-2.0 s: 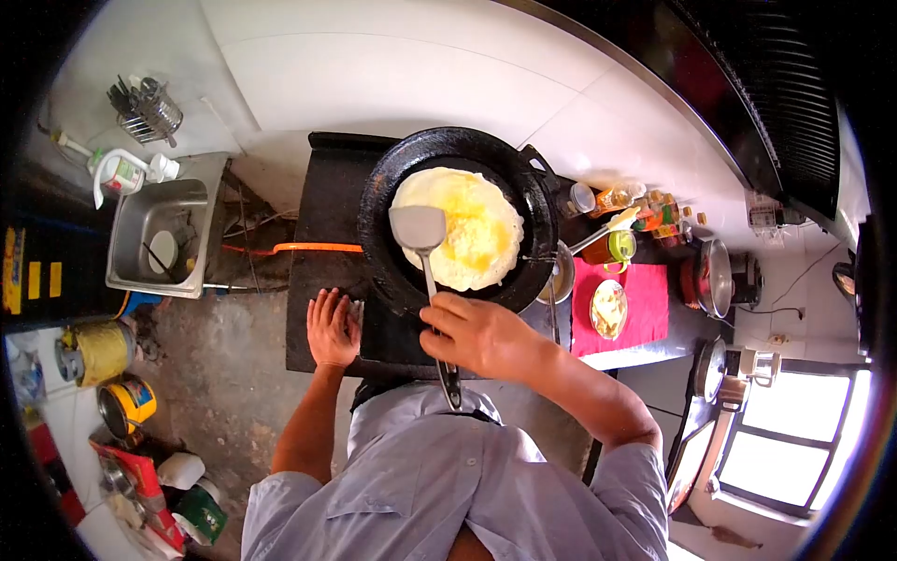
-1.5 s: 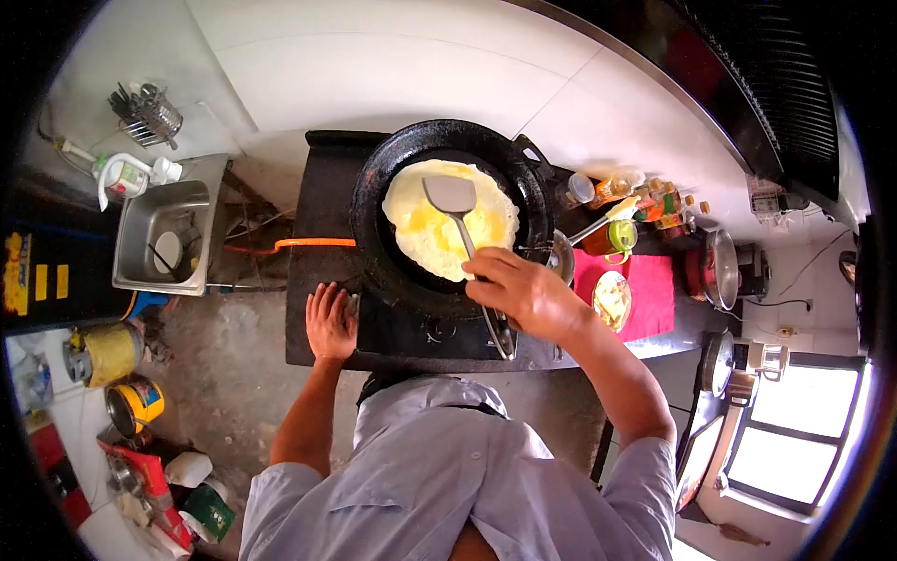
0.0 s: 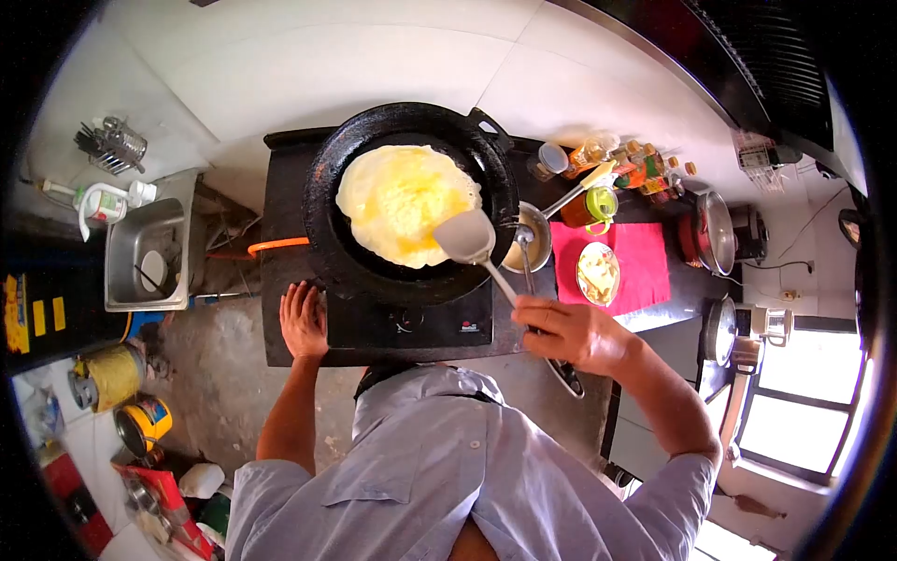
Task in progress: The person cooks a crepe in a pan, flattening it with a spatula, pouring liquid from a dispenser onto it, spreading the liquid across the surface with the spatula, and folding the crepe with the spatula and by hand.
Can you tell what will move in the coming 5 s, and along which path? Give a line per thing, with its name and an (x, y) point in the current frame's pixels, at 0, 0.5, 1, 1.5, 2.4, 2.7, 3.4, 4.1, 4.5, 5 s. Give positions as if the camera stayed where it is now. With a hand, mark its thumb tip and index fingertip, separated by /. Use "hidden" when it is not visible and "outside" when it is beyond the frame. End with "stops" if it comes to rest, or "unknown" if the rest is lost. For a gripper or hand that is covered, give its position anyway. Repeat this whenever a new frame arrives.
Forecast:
metal spatula with black handle: (503, 286) (479, 252) (425, 305) (384, 255) (347, 195) (328, 146) (389, 136) (388, 123) (430, 119) (429, 141)
right hand: (544, 344)/(534, 338) (505, 308)/(488, 292) (416, 379)/(415, 359) (400, 312)/(371, 275) (320, 155)/(353, 139) (306, 104)/(339, 87) (381, 84)/(414, 93) (388, 70)/(412, 82) (468, 61)/(475, 84) (466, 95)/(470, 115)

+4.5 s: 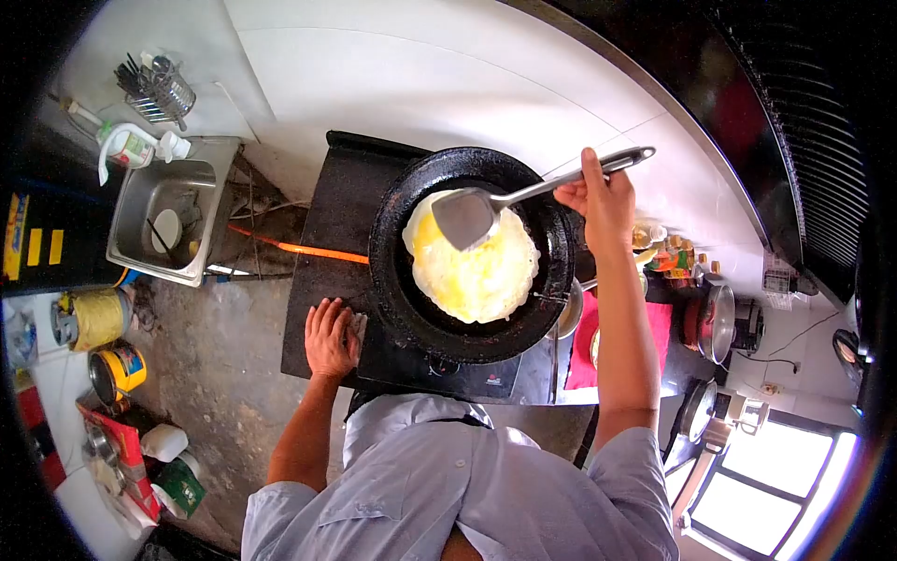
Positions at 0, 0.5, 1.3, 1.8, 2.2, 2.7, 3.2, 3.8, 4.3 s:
metal spatula with black handle: (530, 191) (515, 205) (579, 293) (563, 270) (577, 298) (560, 359) (555, 357) (555, 355) (529, 335)
right hand: (588, 149)/(582, 169) (565, 173)/(559, 190) (630, 298)/(619, 309) (612, 278)/(597, 281) (623, 311)/(610, 315) (603, 385)/(590, 386) (592, 384)/(578, 386) (586, 380)/(574, 384) (561, 356)/(553, 358)

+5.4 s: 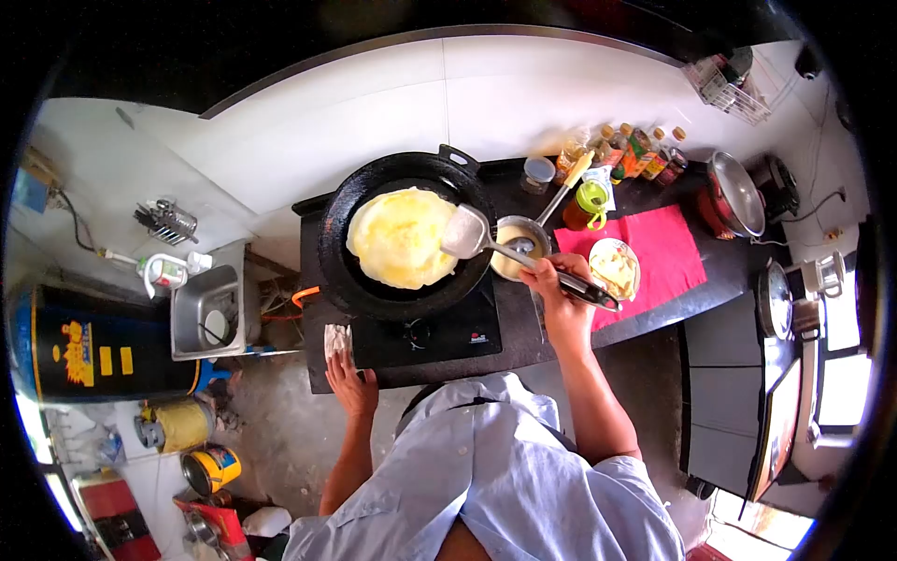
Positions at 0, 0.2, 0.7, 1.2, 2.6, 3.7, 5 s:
metal spatula with black handle: (514, 255) (496, 264) (459, 305) (442, 330) (459, 320) (453, 324) (442, 318)
left hand: (367, 371)/(345, 348) (369, 392)/(346, 376) (423, 375)/(433, 364) (436, 348)/(459, 328) (465, 357)/(472, 342) (400, 457)/(403, 454) (348, 340)/(345, 326)
right hand: (542, 263)/(545, 263) (557, 270)/(543, 270) (493, 344)/(482, 318) (462, 384)/(460, 349) (484, 373)/(476, 382) (477, 370)/(479, 384) (428, 372)/(428, 373)

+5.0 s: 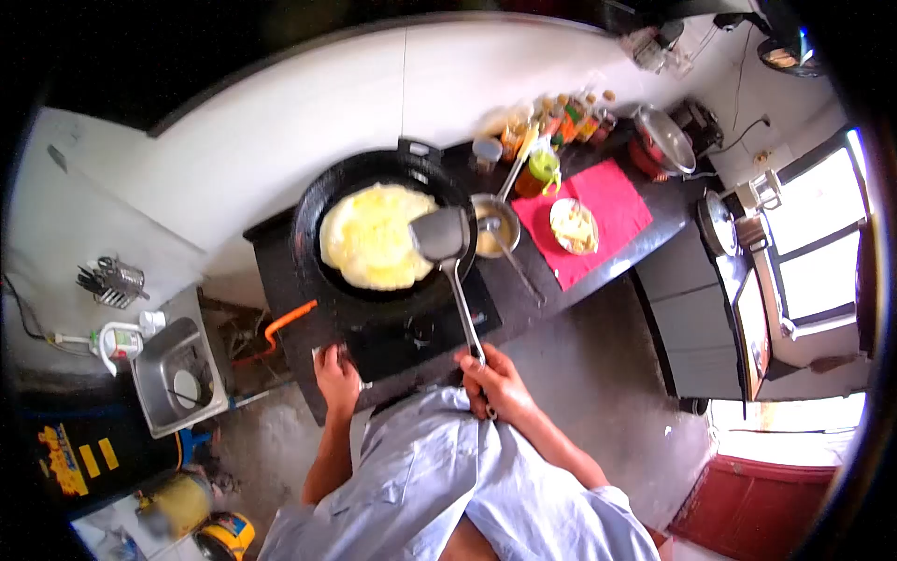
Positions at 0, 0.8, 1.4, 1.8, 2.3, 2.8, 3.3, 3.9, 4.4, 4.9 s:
metal spatula with black handle: (461, 302) (436, 304) (462, 304) (470, 304) (455, 293) (458, 292) (403, 289) (378, 283) (399, 316) (435, 304)
right hand: (466, 357)/(461, 361) (447, 353)/(441, 357) (464, 361)/(455, 362) (472, 353)/(467, 362) (466, 352)/(454, 343) (482, 351)/(464, 333) (423, 313)/(409, 316) (395, 302)/(384, 307) (431, 344)/(418, 348) (468, 337)/(454, 337)

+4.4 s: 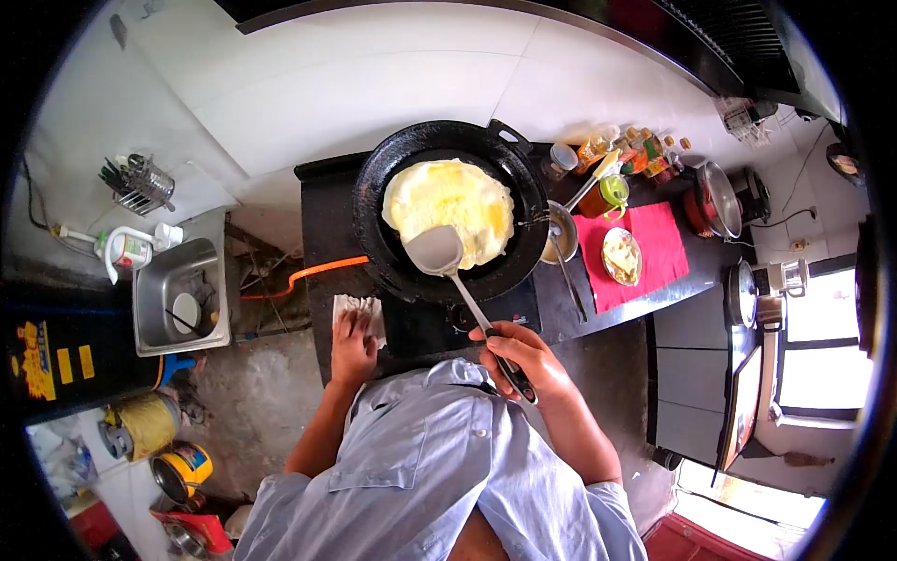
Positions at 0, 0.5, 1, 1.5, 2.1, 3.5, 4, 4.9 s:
metal spatula with black handle: (468, 300) (508, 297) (535, 300) (545, 294) (511, 225) (435, 227) (438, 280) (506, 277)
right hand: (496, 337)/(476, 337) (535, 340)/(516, 336) (569, 342)/(550, 338) (576, 332)/(557, 329) (535, 247)/(513, 249) (442, 246)/(427, 251) (457, 309)/(440, 312) (526, 307)/(502, 306)

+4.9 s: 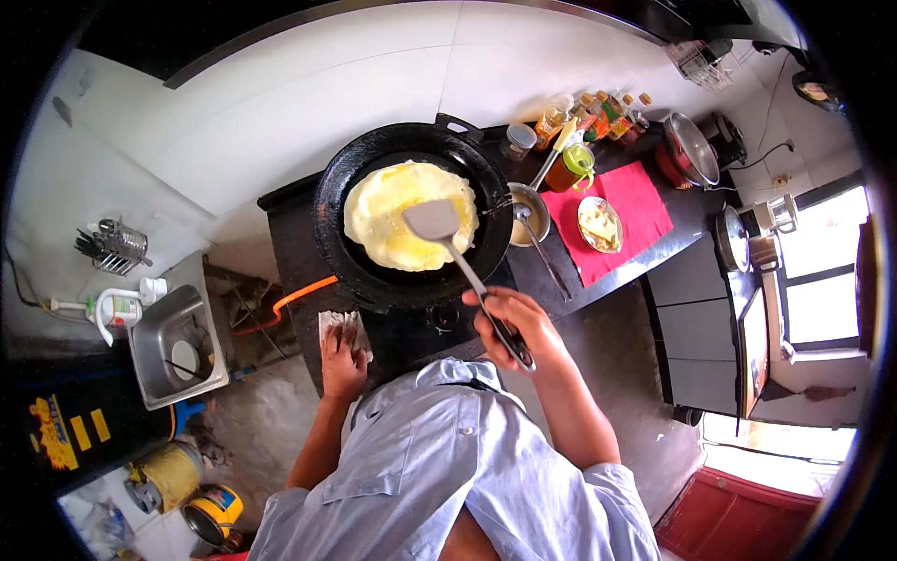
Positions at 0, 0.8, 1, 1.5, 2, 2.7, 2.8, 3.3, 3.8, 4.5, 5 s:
metal spatula with black handle: (468, 272) (448, 233) (459, 276) (479, 249) (470, 254) (479, 302) (487, 300) (492, 296) (479, 281) (480, 307) (506, 309)
right hand: (493, 300)/(471, 302) (463, 257)/(447, 262) (475, 304)/(455, 306) (495, 276)/(475, 277) (490, 292)/(472, 288) (513, 338)/(487, 336) (516, 338)/(491, 335) (521, 331)/(496, 329) (500, 312)/(480, 314) (505, 358)/(479, 350) (528, 355)/(516, 359)

